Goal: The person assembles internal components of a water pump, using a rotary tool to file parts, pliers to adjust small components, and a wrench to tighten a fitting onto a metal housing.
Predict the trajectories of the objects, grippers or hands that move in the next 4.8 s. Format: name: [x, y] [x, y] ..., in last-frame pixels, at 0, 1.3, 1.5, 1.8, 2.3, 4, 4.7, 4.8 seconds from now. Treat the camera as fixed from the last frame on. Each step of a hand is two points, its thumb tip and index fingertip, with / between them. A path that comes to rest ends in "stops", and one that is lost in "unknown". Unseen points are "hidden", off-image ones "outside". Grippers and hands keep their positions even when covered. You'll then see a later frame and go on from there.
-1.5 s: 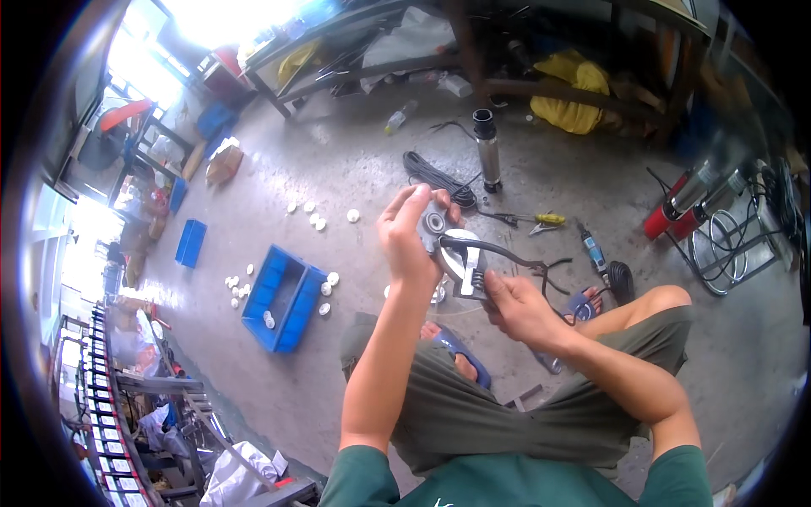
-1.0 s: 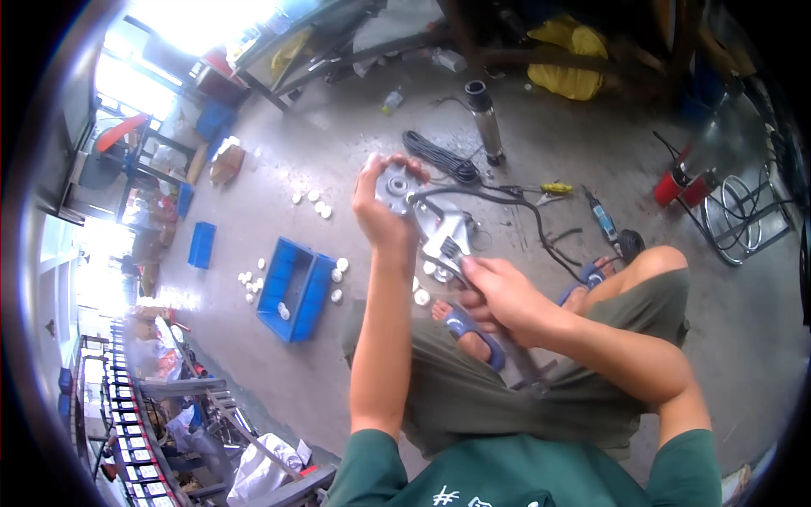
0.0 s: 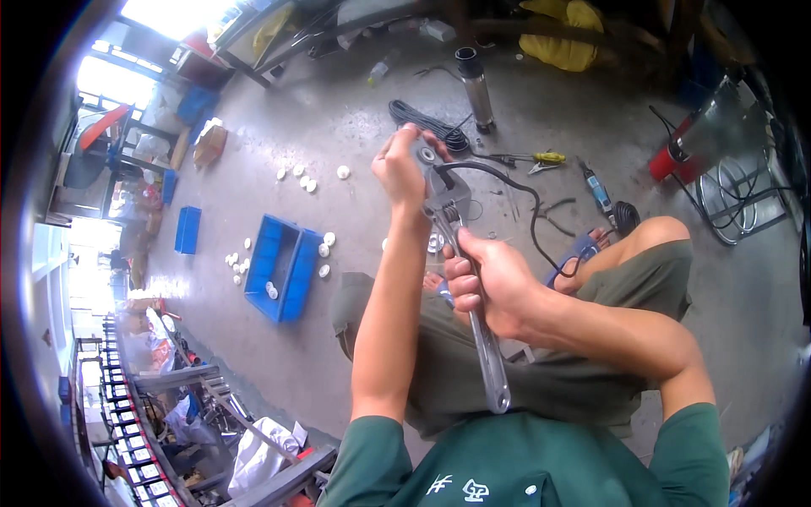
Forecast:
large adjustable wrench: [464, 260] [476, 241] [476, 254] [474, 281] [489, 239] [469, 269] [771, 282] [744, 303]
round metal pump end cap with wires and black cable: [426, 158] [418, 170] [430, 170] [442, 192] [394, 174] [445, 187] [444, 167] [452, 172]
left hand: [408, 128]/[417, 135] [402, 137]/[409, 143] [417, 142]/[423, 146] [436, 166]/[445, 168] [362, 152]/[385, 136] [438, 156]/[446, 163] [439, 139]/[444, 142] [448, 134]/[461, 143]
right hand: [463, 230]/[451, 257] [473, 219]/[483, 259] [473, 226]/[472, 260] [471, 239]/[461, 261] [486, 225]/[496, 261] [471, 235]/[460, 262] [780, 257]/[769, 270] [752, 294]/[742, 308]

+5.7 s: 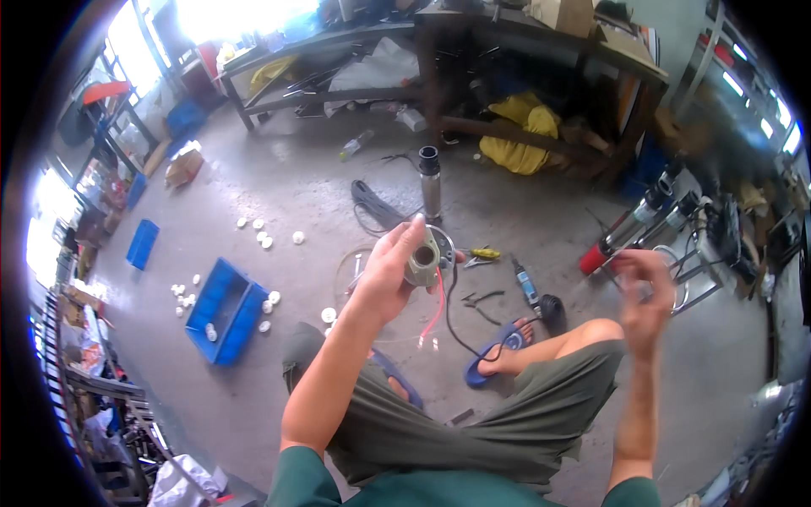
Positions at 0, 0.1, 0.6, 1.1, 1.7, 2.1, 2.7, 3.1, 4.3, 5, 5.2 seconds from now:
round metal pump end cap with wires and black cable: [427, 256] [432, 261] [396, 287] [402, 281] [419, 293] [420, 290] [418, 293] [415, 290] [423, 308] [422, 302] [422, 299]
left hand: [414, 217]/[438, 241] [420, 221]/[439, 237] [368, 246]/[408, 259] [371, 252]/[418, 255] [421, 266]/[432, 271] [420, 265]/[429, 266] [418, 270]/[423, 273] [389, 259]/[418, 251] [396, 272]/[423, 269] [406, 268]/[427, 265] [401, 264]/[417, 263]
right hand: [628, 276]/[628, 261] [516, 292]/[504, 272] [424, 310]/[418, 290] [423, 255]/[415, 240] [444, 259]/[439, 253] [443, 260]/[439, 257] [443, 265]/[444, 260] [443, 266]/[442, 255] [430, 284]/[422, 277] [428, 275]/[433, 271] [427, 266]/[428, 265]

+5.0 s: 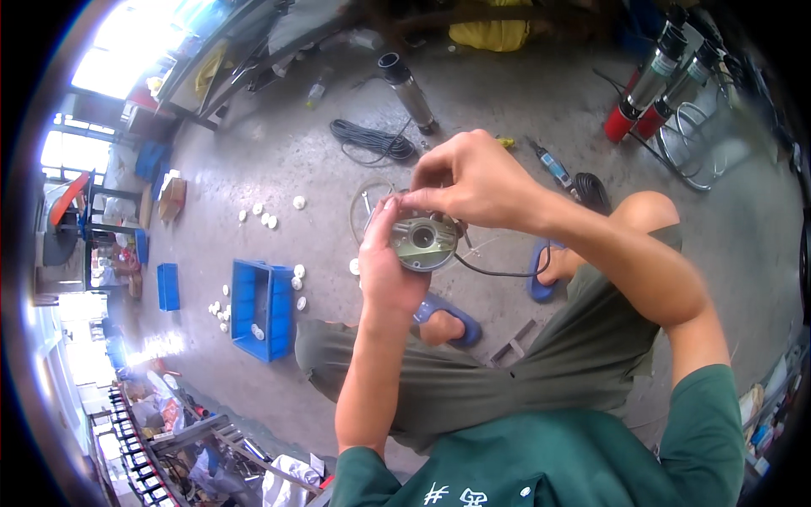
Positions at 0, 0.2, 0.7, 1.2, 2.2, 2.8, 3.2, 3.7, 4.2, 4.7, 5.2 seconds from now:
left hand: [389, 203]/[414, 189] [380, 202]/[398, 193] [382, 206]/[406, 189] [383, 208]/[416, 180] [380, 209]/[407, 187] [389, 209]/[424, 184] [380, 203]/[404, 181] [380, 205]/[403, 184] [377, 207]/[398, 185] [383, 209]/[408, 191] [383, 211]/[414, 188]
right hand: [416, 203]/[422, 195] [409, 194]/[412, 190] [404, 196]/[406, 185] [405, 191]/[406, 181] [405, 194]/[405, 183] [408, 200]/[414, 187] [395, 180]/[401, 178] [395, 195]/[414, 184] [405, 197]/[401, 187] [407, 199]/[409, 190] [403, 210]/[403, 197]

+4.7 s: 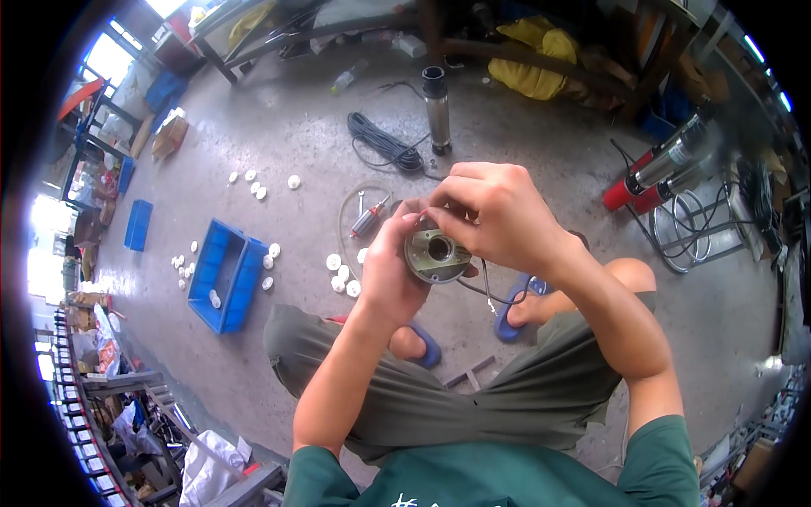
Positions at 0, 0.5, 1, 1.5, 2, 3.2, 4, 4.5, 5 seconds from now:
round metal pump end cap with wires and black cable: [438, 250] [437, 253] [427, 254] [436, 254] [433, 252] [397, 227] [379, 233] stops
left hand: [408, 215]/[437, 205] [409, 216]/[443, 204] [404, 221]/[447, 216] [412, 215]/[447, 199] [410, 217]/[439, 201] [368, 207]/[383, 183] [361, 207]/[361, 195] stops
right hand: [439, 213]/[443, 205] [432, 222]/[434, 210] [427, 229]/[421, 219] [428, 230]/[426, 202] [441, 231]/[426, 215] [460, 185]/[459, 189] [412, 246]/[408, 239] [410, 240]/[414, 235] [414, 238]/[433, 220]

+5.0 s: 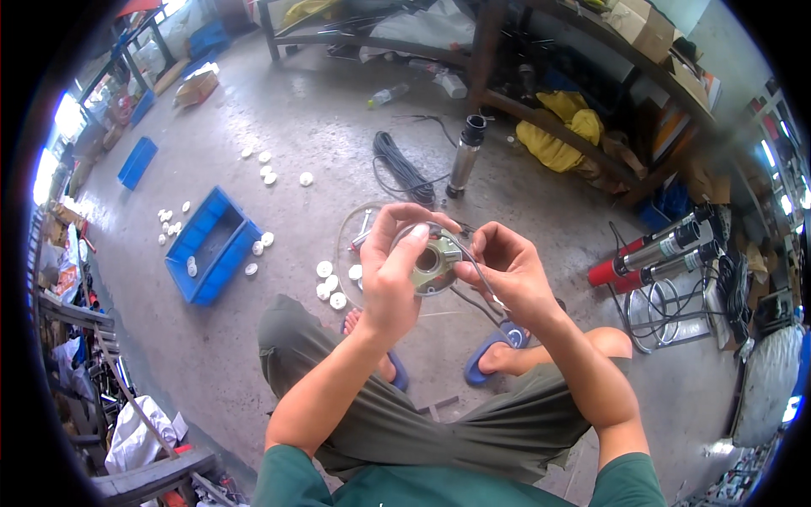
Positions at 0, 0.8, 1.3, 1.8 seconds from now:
round metal pump end cap with wires and black cable: [428, 260] [425, 263] [440, 283] [469, 300]
left hand: [419, 232]/[428, 216] [418, 231]/[427, 219] [418, 220]/[457, 246] [424, 224]/[470, 288]
right hand: [459, 268]/[476, 257] [456, 275]/[465, 254] [468, 301]/[463, 289] [489, 265]/[482, 252]

